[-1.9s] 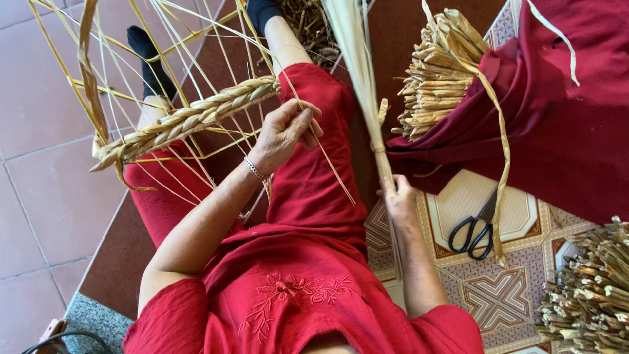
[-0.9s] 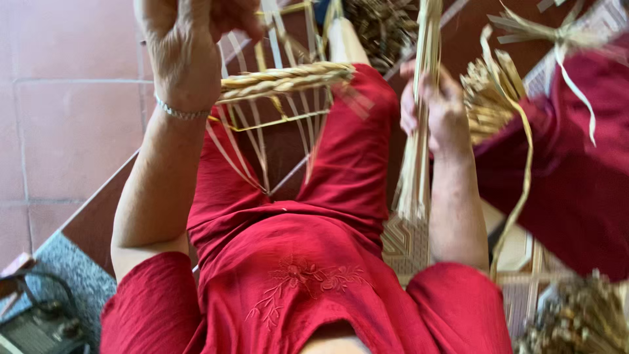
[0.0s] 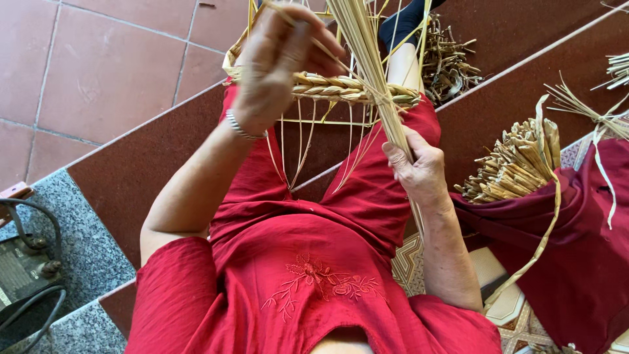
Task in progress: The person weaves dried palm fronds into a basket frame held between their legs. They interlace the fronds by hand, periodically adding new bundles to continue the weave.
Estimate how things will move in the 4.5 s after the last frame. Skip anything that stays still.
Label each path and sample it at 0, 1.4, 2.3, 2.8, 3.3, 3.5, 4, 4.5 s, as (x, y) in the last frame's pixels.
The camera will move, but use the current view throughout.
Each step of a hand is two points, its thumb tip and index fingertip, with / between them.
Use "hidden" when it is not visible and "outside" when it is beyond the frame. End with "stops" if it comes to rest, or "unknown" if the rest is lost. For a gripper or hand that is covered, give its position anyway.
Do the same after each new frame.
tied bundle of pale thin reeds: (378, 96) (280, 96) (286, 105) (288, 108) (280, 116) (281, 109) (273, 108) (272, 107)
thin reed strips: (319, 44) (182, 89) (247, 148) (195, 108) (216, 79) (219, 78) (214, 76) hidden
left hand: (307, 25)/(319, 20) (244, 94)/(246, 89) (268, 111)/(264, 105) (275, 108)/(269, 102) (231, 86)/(232, 81) (255, 93)/(259, 91) (238, 84)/(243, 86) (247, 88)/(252, 89)
right hand: (386, 143)/(389, 124) (314, 128)/(322, 108) (318, 141)/(322, 121) (320, 144)/(322, 124) (321, 148)/(315, 130) (331, 131)/(316, 125) (333, 120)/(310, 123) (331, 124)/(313, 122)

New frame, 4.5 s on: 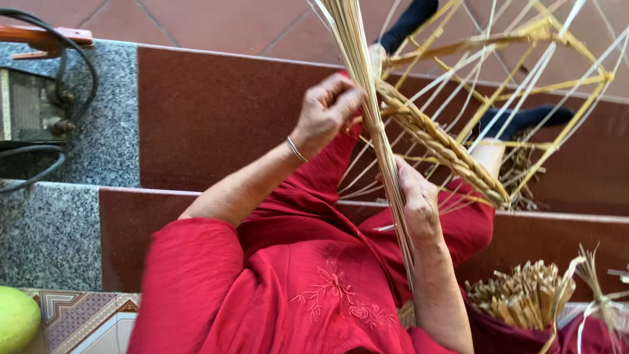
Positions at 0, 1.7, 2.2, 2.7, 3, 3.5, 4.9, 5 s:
tied bundle of pale thin reeds: (374, 126) (210, 46) (210, 23) (210, 4) (221, 35) (237, 82) stops
basket frame with braided edge: (482, 108) (482, 108) (482, 108) (482, 108) (482, 108) (482, 108) (480, 87) (483, 87)
long pale reed strip: hidden hidden (588, 269) (586, 267) (555, 249) (469, 155) (328, 175) (397, 96)
left hand: (360, 93)/(363, 97) outside unknown
right hand: (407, 170)/(388, 156) (545, 187)/(546, 181) (584, 264)/(595, 266) (540, 257)/(546, 255) (496, 247)/(494, 245) (339, 207)/(344, 209) (447, 97)/(434, 101) (448, 99)/(434, 105)

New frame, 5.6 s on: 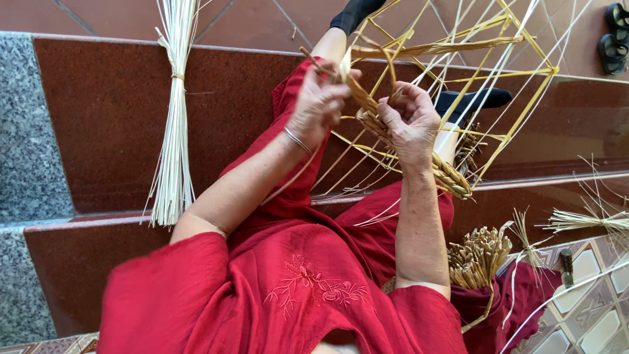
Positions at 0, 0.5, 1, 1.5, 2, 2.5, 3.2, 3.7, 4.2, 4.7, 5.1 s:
long pale reed strip: (307, 162) (295, 148) (303, 132) (285, 120) (231, 112) (360, 57) (303, 49) (239, 66) (295, 105) (360, 111) (354, 114)
left hand: (344, 85)/(337, 64) (338, 68)/(343, 59) (294, 47)/(303, 53) (344, 38)/(334, 32) (233, 30)/(229, 27) (352, 84)/(347, 87) (324, 60)/(316, 46) (240, 91)/(253, 94) (294, 165)/(302, 154) (348, 125)/(352, 114) (347, 124)/(355, 113)
right hand: (383, 104)/(395, 86) (374, 104)/(380, 96) (370, 102)/(375, 97) (374, 109)/(375, 94) (374, 104)/(380, 91) (369, 100)/(370, 97) (365, 98)/(365, 89) (337, 121)/(351, 85) (347, 82)/(347, 70) (419, 58)/(452, 4) (348, 65)/(349, 54)

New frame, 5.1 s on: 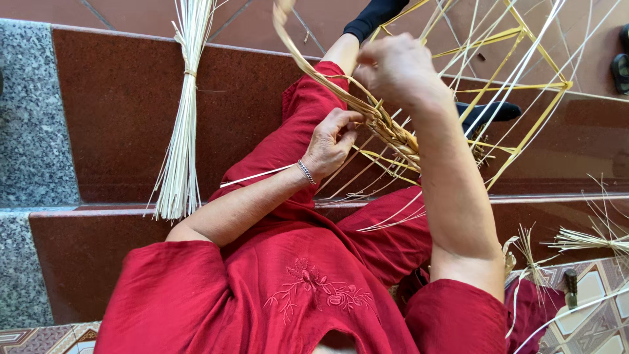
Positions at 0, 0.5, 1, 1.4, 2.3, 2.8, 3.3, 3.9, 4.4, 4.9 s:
basket frame with braided edge: (460, 103) (461, 103) (462, 101) (461, 103) (462, 101) (453, 108) (452, 111) stops
long pale reed strip: (362, 120) (365, 124) (372, 107) (371, 101) (381, 87) (374, 86) (360, 97) (361, 105) (360, 106) (356, 112)
left hand: (354, 129)/(363, 119) (363, 132)/(367, 120) (363, 105)/(362, 94) (356, 93)/(354, 84) (372, 86)/(375, 87) (363, 88)/(361, 87) (354, 97)/(359, 83) (359, 103)/(360, 99) (354, 114)/(363, 107) (352, 113)/(360, 110)
right hand: (358, 71)/(360, 59) (371, 88)/(370, 78) (397, 96)/(396, 92) (388, 101)/(386, 96) (408, 94)/(408, 96) (494, 141)/(517, 143) (423, 153)/(432, 150) (396, 131)/(397, 127) (371, 120)/(377, 121) (367, 119)/(375, 123)

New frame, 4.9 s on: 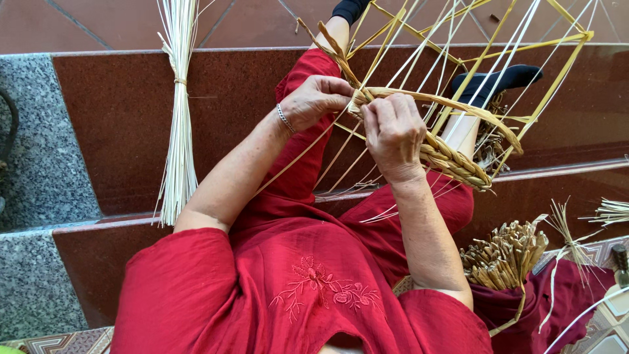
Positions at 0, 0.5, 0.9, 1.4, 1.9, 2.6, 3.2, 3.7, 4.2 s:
basket frame with braided edge: (454, 87) (455, 86) (456, 85) (455, 83) (455, 83) (380, 67) (389, 73) (459, 101) (459, 101)
long tan dried frond: (523, 295) (523, 295) (523, 295) (523, 295) (523, 295) (523, 295) (551, 263) (515, 272) (503, 156)
left hand: (349, 100)/(357, 95) (353, 100)/(362, 100) (351, 101)/(362, 99) (354, 104)/(360, 107) (347, 82)/(352, 77) (279, 43)/(274, 33) (289, 48)/(289, 31) (453, 276)/(506, 224) (384, 155)/(384, 148)
right hand: (362, 105)/(371, 108) (368, 112)/(364, 106) (368, 112)/(363, 102) (389, 103)/(389, 92) (378, 109)/(386, 108) (427, 197)/(430, 202) (524, 279)/(525, 280) (565, 289)/(566, 283) (585, 196)/(595, 180)

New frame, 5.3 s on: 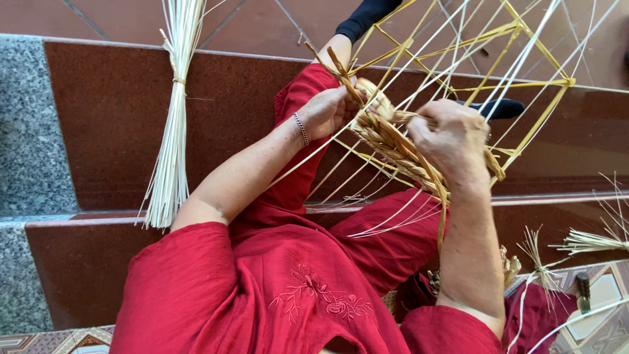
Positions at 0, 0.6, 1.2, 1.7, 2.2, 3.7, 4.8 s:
basket frame with braided edge: (452, 98) (452, 104) (457, 103) (460, 107) (457, 105) (457, 106) (461, 110)
long tan dried frond: (398, 115) (331, 91) (349, 96) (392, 77) (449, 79) (461, 123) (496, 157)
left hand: (353, 81)/(368, 95) (190, 40)/(205, 38) (312, 65)/(321, 72) (371, 112)/(395, 101) (390, 100)/(386, 91) (378, 99)/(383, 96) (378, 101)/(383, 90)
right hand: (426, 117)/(423, 119) (409, 120)/(409, 120) (398, 123)/(403, 127) (370, 112)/(380, 86) (399, 127)/(403, 119) (447, 115)/(433, 121) (385, 113)/(393, 118)

